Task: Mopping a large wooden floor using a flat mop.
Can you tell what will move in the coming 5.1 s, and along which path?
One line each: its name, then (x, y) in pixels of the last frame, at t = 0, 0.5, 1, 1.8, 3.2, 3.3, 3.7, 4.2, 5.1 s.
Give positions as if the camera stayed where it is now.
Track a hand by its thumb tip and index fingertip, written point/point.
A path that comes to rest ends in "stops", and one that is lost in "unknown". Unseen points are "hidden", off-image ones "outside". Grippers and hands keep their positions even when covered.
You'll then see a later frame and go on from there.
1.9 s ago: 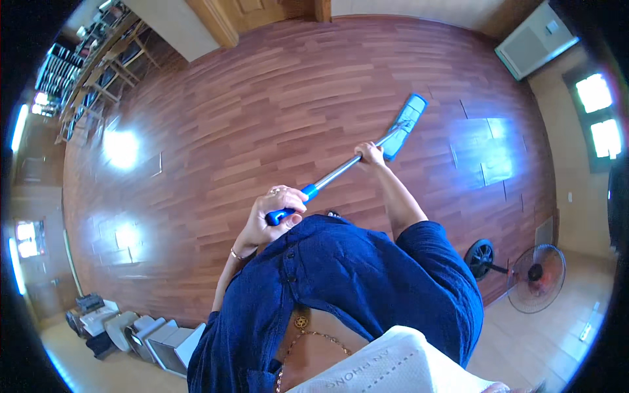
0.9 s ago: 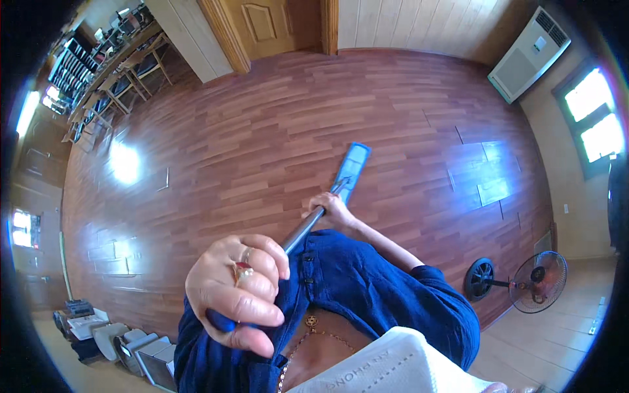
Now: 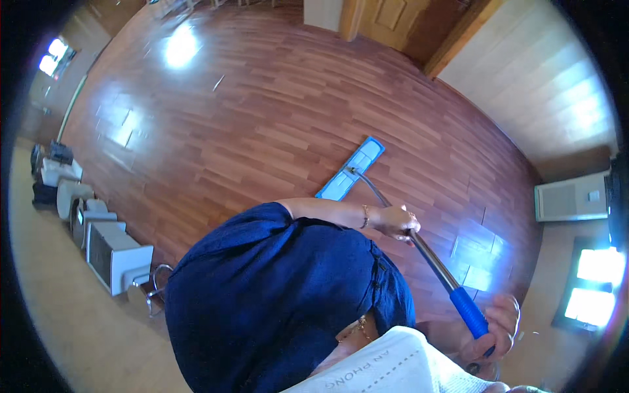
blue flat mop with metal handle: (387, 204) (341, 173) (223, 123) (171, 190) (248, 103) (260, 88) (363, 40) (478, 116) (426, 153)
left hand: (406, 242)/(406, 235) (380, 206)/(373, 200) (263, 139)/(260, 139) (206, 187)/(201, 192) (264, 147)/(260, 143) (273, 137)/(269, 133) (350, 92)/(350, 88) (441, 160)/(443, 158) (400, 233)/(398, 222)
right hand: (486, 344)/(492, 325) (486, 288)/(487, 271) (264, 159)/(269, 142) (218, 182)/(208, 173) (215, 110)/(219, 110) (218, 84)/(223, 83) outside (467, 59)/(470, 59) (540, 379)/(478, 385)

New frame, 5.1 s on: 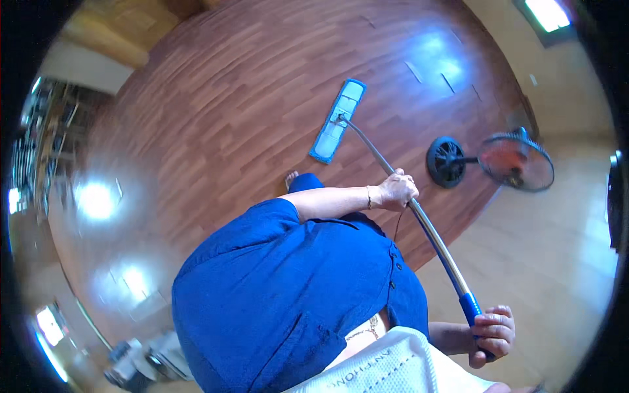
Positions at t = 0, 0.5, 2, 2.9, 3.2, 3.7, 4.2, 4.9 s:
blue flat mop with metal handle: (389, 171) (230, 209) (395, 248) (272, 199) (303, 221) (398, 213) (543, 179) hidden
left hand: (412, 206)/(404, 200) (297, 196)/(287, 202) (387, 218)/(376, 226) (336, 222)/(343, 221) (353, 224)/(354, 220) (407, 180)/(397, 187) (478, 141)/(479, 159) unknown
right hand: (476, 355)/(478, 340) (366, 378)/(363, 352) (539, 302)/(542, 298) outside outside (557, 260)/(550, 238) unknown

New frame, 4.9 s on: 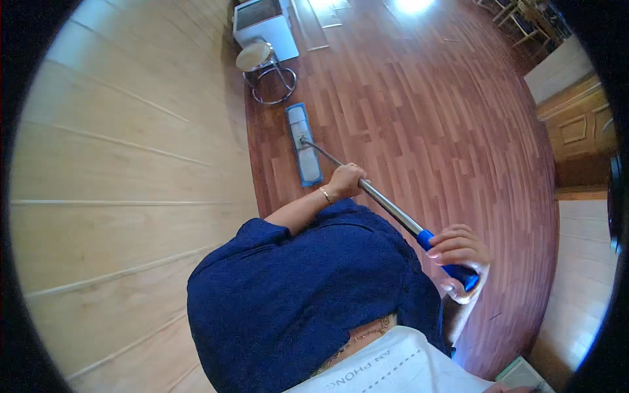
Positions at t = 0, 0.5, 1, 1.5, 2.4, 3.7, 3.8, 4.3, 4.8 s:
blue flat mop with metal handle: (342, 166) (454, 112) (536, 113) (293, 146) (291, 123) (250, 117) (251, 117) (274, 109) (314, 72)
left hand: (368, 184)/(360, 184) (438, 132)/(427, 133) (499, 137)/(491, 134) (313, 177)/(318, 167) (301, 138)/(296, 136) (235, 136)/(236, 133) (236, 135)/(238, 132) (243, 135)/(238, 131) (294, 83)/(292, 81)
right hand: (435, 283)/(438, 259) (559, 174)/(558, 170) unknown

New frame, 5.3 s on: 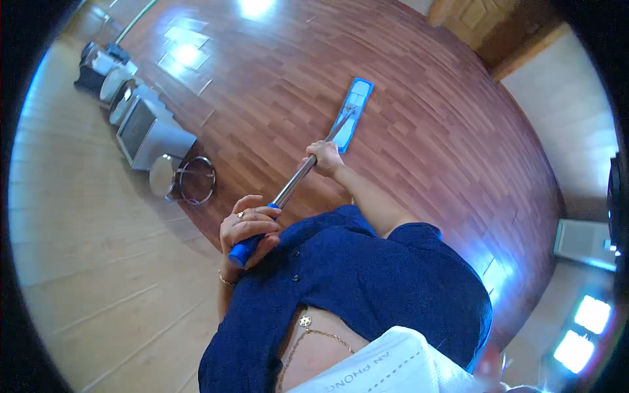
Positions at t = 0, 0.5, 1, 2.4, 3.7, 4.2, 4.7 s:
blue flat mop with metal handle: (318, 152) (422, 214) (449, 254) (383, 165) (412, 126) (221, 129) (176, 364)
left hand: (280, 237)/(275, 227) (379, 276)/(383, 263) (431, 280)/(441, 279) (388, 277)/(378, 254) (340, 61)/(348, 56) (99, 161)/(97, 146) unknown
right hand: (303, 162)/(312, 160) (395, 202)/(403, 205) (436, 239)/(440, 243) (348, 166)/(342, 166) (416, 145)/(420, 155) (294, 131)/(304, 139) (222, 273)/(245, 274)

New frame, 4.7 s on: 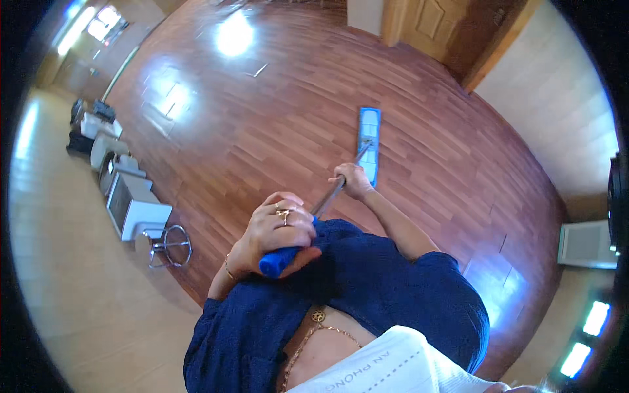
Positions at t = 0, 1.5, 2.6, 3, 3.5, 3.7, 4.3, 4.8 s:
blue flat mop with metal handle: (343, 179) (386, 128) outside (86, 130) hidden hidden (558, 74) (500, 85)
left hand: (319, 251)/(306, 246) (345, 147)/(343, 129) outside unknown
right hand: (328, 181)/(341, 179) (375, 147)/(378, 146) (263, 40)/(269, 42) (205, 133)/(218, 132) (361, 382)/(369, 361) (483, 363)/(485, 323) unknown

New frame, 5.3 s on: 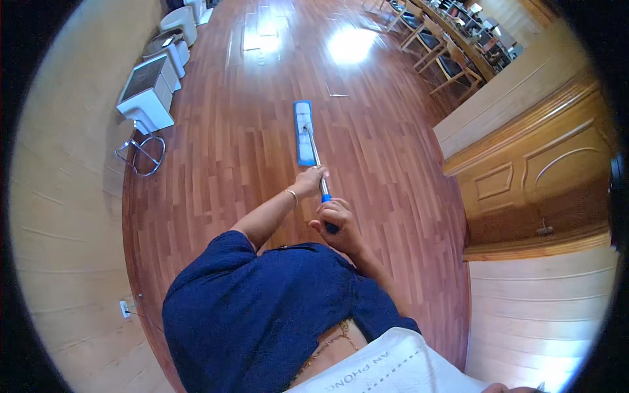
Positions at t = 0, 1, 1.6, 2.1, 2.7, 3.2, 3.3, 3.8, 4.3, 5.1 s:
blue flat mop with metal handle: (317, 162) (308, 177) (302, 187) (305, 176) (312, 184) (303, 197) (301, 201) (302, 217) (312, 211) (286, 222)
left hand: (324, 184)/(324, 177) (312, 192)/(311, 189) (307, 199)/(307, 198) (308, 189)/(308, 188) (314, 201)/(314, 201) (293, 221)/(295, 220) (289, 223)/(292, 222) (282, 237)/(285, 237) (303, 234)/(305, 232) (299, 232)/(295, 227)
right hand: (311, 224)/(322, 223) (273, 214)/(284, 216) (262, 228)/(271, 234) (254, 203)/(260, 209) (267, 203)/(268, 208) (242, 186)/(250, 197) (242, 183)/(250, 196) (255, 203)/(255, 212) (272, 237)/(275, 240) (265, 269)/(270, 268)

